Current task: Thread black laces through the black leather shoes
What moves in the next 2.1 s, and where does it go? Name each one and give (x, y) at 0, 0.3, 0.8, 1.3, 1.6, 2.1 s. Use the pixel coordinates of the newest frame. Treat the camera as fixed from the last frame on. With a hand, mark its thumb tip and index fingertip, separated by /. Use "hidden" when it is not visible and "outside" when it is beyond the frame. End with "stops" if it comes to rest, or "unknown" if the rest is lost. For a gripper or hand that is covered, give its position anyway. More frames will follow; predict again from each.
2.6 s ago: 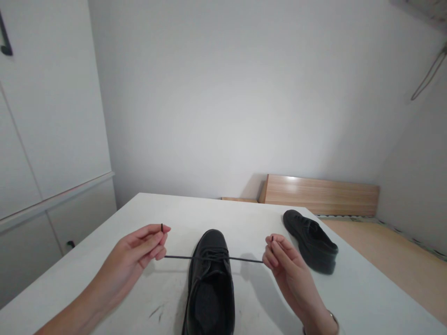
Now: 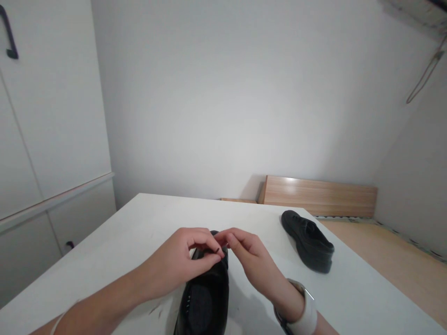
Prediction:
black shoelace: (224, 252) (220, 254) (214, 257) (218, 253) (220, 251) (225, 254)
left hand: (220, 258)/(223, 264) (217, 259)/(224, 267) (192, 252)/(190, 260) (228, 258)/(223, 263) (221, 259)/(219, 264) (218, 257)/(218, 261)
right hand: (222, 235)/(214, 247) (219, 246)/(218, 259) (238, 250)/(239, 258) (230, 252)/(231, 263) (219, 260)/(219, 255) (238, 246)/(239, 257)

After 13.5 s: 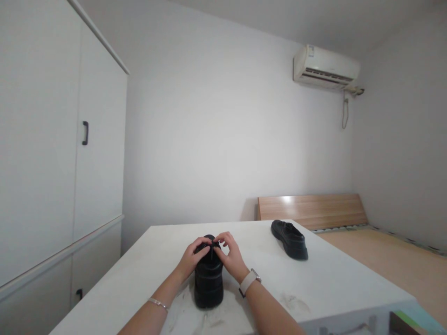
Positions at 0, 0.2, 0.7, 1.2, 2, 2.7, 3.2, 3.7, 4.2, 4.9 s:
left hand: (210, 248)/(212, 245) (210, 248)/(212, 245) (194, 237)/(198, 253) (205, 245)/(203, 248) (204, 245)/(202, 247) (194, 241)/(194, 234) (188, 234)/(194, 239) (202, 246)/(201, 247) stops
right hand: (217, 249)/(214, 244) (218, 243)/(216, 245) (221, 240)/(220, 245) (219, 241)/(219, 245) (222, 240)/(220, 243) (228, 240)/(229, 234) (232, 235)/(227, 238) (220, 245)/(219, 247) stops

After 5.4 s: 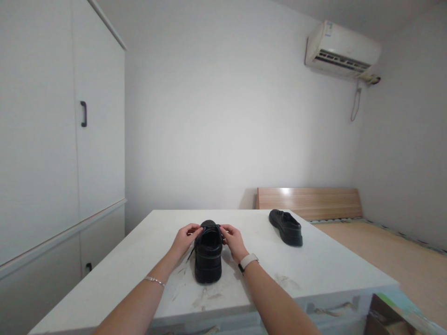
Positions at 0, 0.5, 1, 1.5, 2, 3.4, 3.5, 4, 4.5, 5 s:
left hand: (201, 226)/(201, 228) (198, 225)/(198, 227) (199, 225)/(199, 228) (185, 216)/(188, 220) (199, 225)/(199, 231) (201, 228)/(200, 230) (200, 227)/(200, 229) (200, 229)/(200, 232) (198, 227)/(198, 230) (199, 225)/(199, 232)
right hand: (220, 226)/(219, 228) (223, 224)/(221, 227) (225, 224)/(222, 225) (233, 219)/(228, 222) (219, 226)/(217, 227) (219, 228)/(218, 230) (219, 227)/(218, 230) (222, 227)/(221, 229) (225, 224)/(223, 228) (228, 223)/(224, 226)

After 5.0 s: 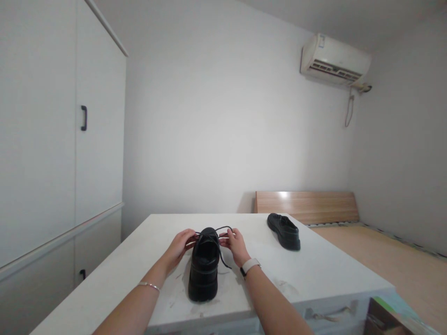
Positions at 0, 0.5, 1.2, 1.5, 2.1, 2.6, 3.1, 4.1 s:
black shoelace: (211, 233) (211, 233) (211, 232) (195, 235) (207, 234) (209, 234) (208, 232) (210, 224)
left hand: (197, 230)/(197, 236) (184, 225)/(184, 221) (176, 226)/(177, 218) (174, 219)/(171, 235) (200, 235)/(200, 235) (202, 231)/(202, 233) (197, 228)/(197, 231) (176, 220)/(173, 221)
right hand: (226, 227)/(222, 230) (238, 223)/(234, 224) (247, 218)/(239, 224) (234, 222)/(226, 229) (216, 234)/(215, 235) (217, 230)/(216, 231) (221, 226)/(219, 227) (250, 218)/(245, 219)

